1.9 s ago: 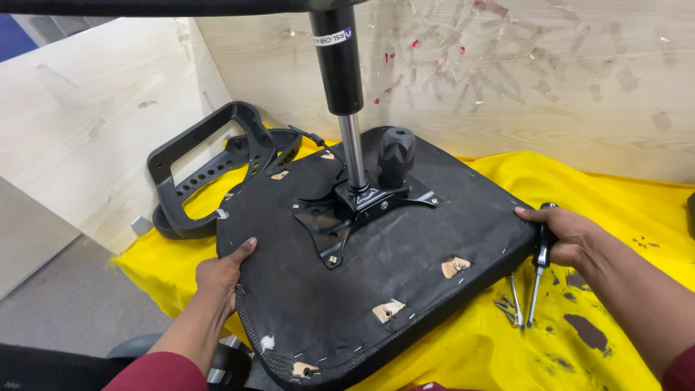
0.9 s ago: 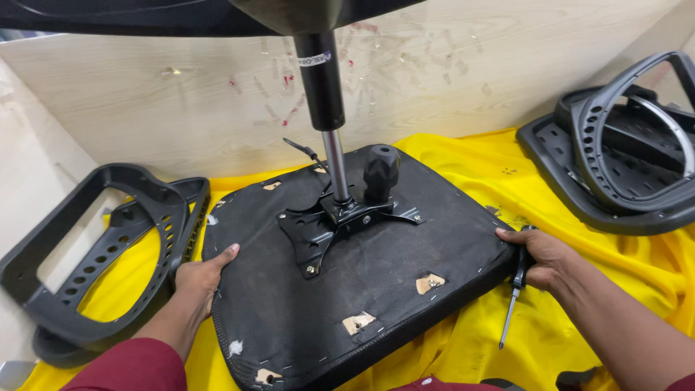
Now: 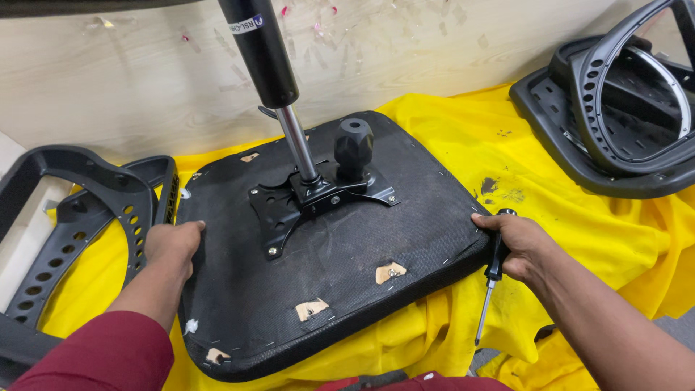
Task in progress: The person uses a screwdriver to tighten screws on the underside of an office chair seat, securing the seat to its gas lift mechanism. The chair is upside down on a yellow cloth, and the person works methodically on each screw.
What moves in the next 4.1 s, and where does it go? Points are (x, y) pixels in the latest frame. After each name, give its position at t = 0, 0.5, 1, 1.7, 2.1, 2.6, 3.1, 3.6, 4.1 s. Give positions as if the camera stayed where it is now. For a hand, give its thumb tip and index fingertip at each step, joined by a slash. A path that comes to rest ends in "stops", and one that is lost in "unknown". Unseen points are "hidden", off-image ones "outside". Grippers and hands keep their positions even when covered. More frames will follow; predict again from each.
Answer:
upside-down black office chair seat with gas lift: (324, 237) (341, 222) (377, 215) (364, 226) (361, 235) stops
black-handled screwdriver: (493, 273) (494, 283) (533, 291) (511, 252) (453, 242) (412, 230) (405, 223) (409, 244) (404, 264)
left hand: (201, 224)/(182, 239) (437, 248)/(423, 219) (505, 276)/(488, 213) (450, 300)/(432, 287) (402, 312)/(381, 300) (403, 299)/(391, 291) (394, 289)/(386, 285) (397, 290)/(389, 284) (398, 275)/(394, 283)
right hand: (477, 215)/(472, 220) (476, 229)/(475, 230) (504, 250)/(495, 246) (477, 221)/(482, 211) (442, 210)/(442, 187) (406, 209)/(408, 175) (401, 214)/(391, 174) (406, 244)/(386, 200) (402, 253)/(381, 233)

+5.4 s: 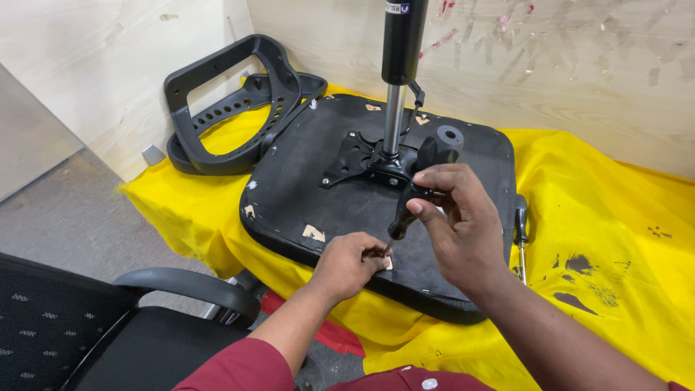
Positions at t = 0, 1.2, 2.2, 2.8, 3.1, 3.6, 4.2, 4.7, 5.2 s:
left hand: (388, 264)/(388, 253) (379, 249)/(384, 244) (371, 270)/(372, 266) (386, 260)/(386, 248) (391, 250)/(392, 247) (397, 255)/(382, 255) (315, 223)/(310, 214) (313, 210)/(309, 213) (323, 237)/(321, 232)
right hand: (411, 206)/(420, 183) (424, 196)/(417, 181) (424, 185)/(418, 166) (412, 198)/(427, 169) (426, 192)/(427, 173) (397, 207)/(414, 173) (412, 203)/(417, 173) (413, 202)/(417, 171) (416, 200)/(421, 169)

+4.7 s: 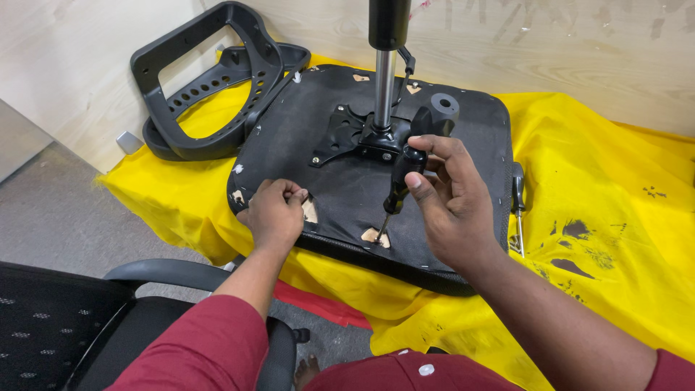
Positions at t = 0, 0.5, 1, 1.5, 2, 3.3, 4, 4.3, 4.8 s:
black-handled screwdriver: (399, 189) (400, 188) (404, 188) (403, 192) (402, 189) (401, 193) (397, 193) (396, 190) (387, 199)
left hand: (302, 192)/(298, 196) (315, 220)/(312, 216) (326, 209)/(312, 215) (340, 209)/(315, 209) (295, 213)/(305, 202) (307, 213)/(307, 201) (385, 233)/(396, 222) (387, 232)/(386, 228) (398, 240)/(374, 240)
right hand: (408, 180)/(412, 146) (411, 178)/(416, 143) (418, 180)/(423, 146) (416, 180)/(422, 147) (410, 177)/(414, 145) (401, 183)/(416, 146) (406, 177)/(410, 150) (417, 167)/(405, 146) (387, 190)/(404, 159)

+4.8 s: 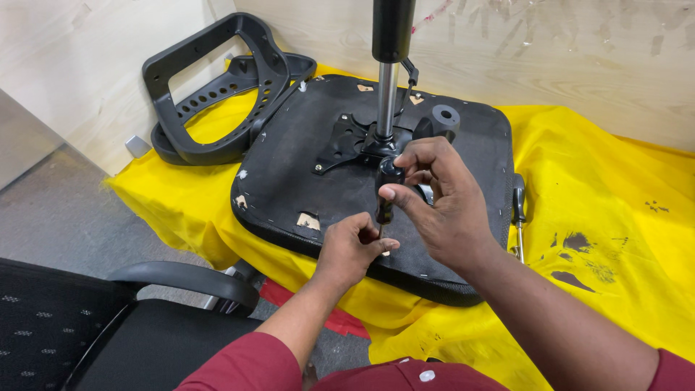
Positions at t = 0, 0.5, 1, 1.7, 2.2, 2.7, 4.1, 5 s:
black-handled screwdriver: (386, 203) (391, 197) (392, 200) (408, 203) (395, 198) (396, 195) (397, 201) (393, 201)
left hand: (397, 244)/(373, 244) (389, 236)/(385, 231) (396, 243)/(373, 242) (392, 240)/(386, 234) (386, 235)/(389, 229) (387, 239)/(394, 229) (390, 241)/(387, 238) (389, 249)/(377, 245)
right hand: (385, 194)/(402, 165) (397, 187)/(407, 157) (386, 194)/(413, 164) (394, 186)/(406, 153) (403, 182)/(413, 150) (414, 173)/(409, 146) (388, 192)/(408, 158) (394, 184)/(410, 156)

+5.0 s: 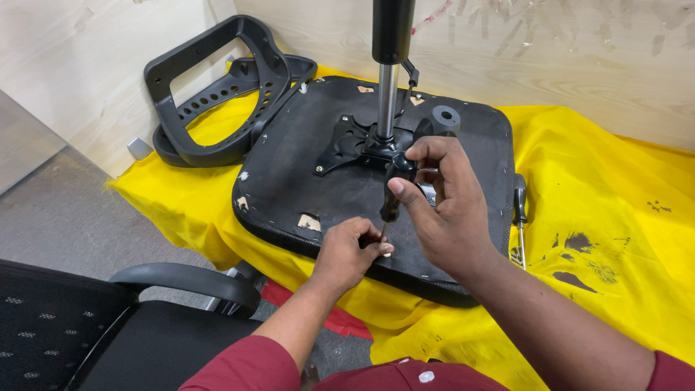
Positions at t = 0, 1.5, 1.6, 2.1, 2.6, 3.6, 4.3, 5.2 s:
left hand: (389, 248)/(377, 244) (354, 247)/(373, 202) (354, 247)/(374, 202) (354, 247)/(375, 203) stops
right hand: (393, 184)/(409, 155) (396, 182)/(411, 159) (404, 174)/(413, 145) (408, 175)/(417, 146) (416, 175)/(413, 152) (394, 187)/(410, 155) (395, 178)/(409, 149) (401, 178)/(408, 152)

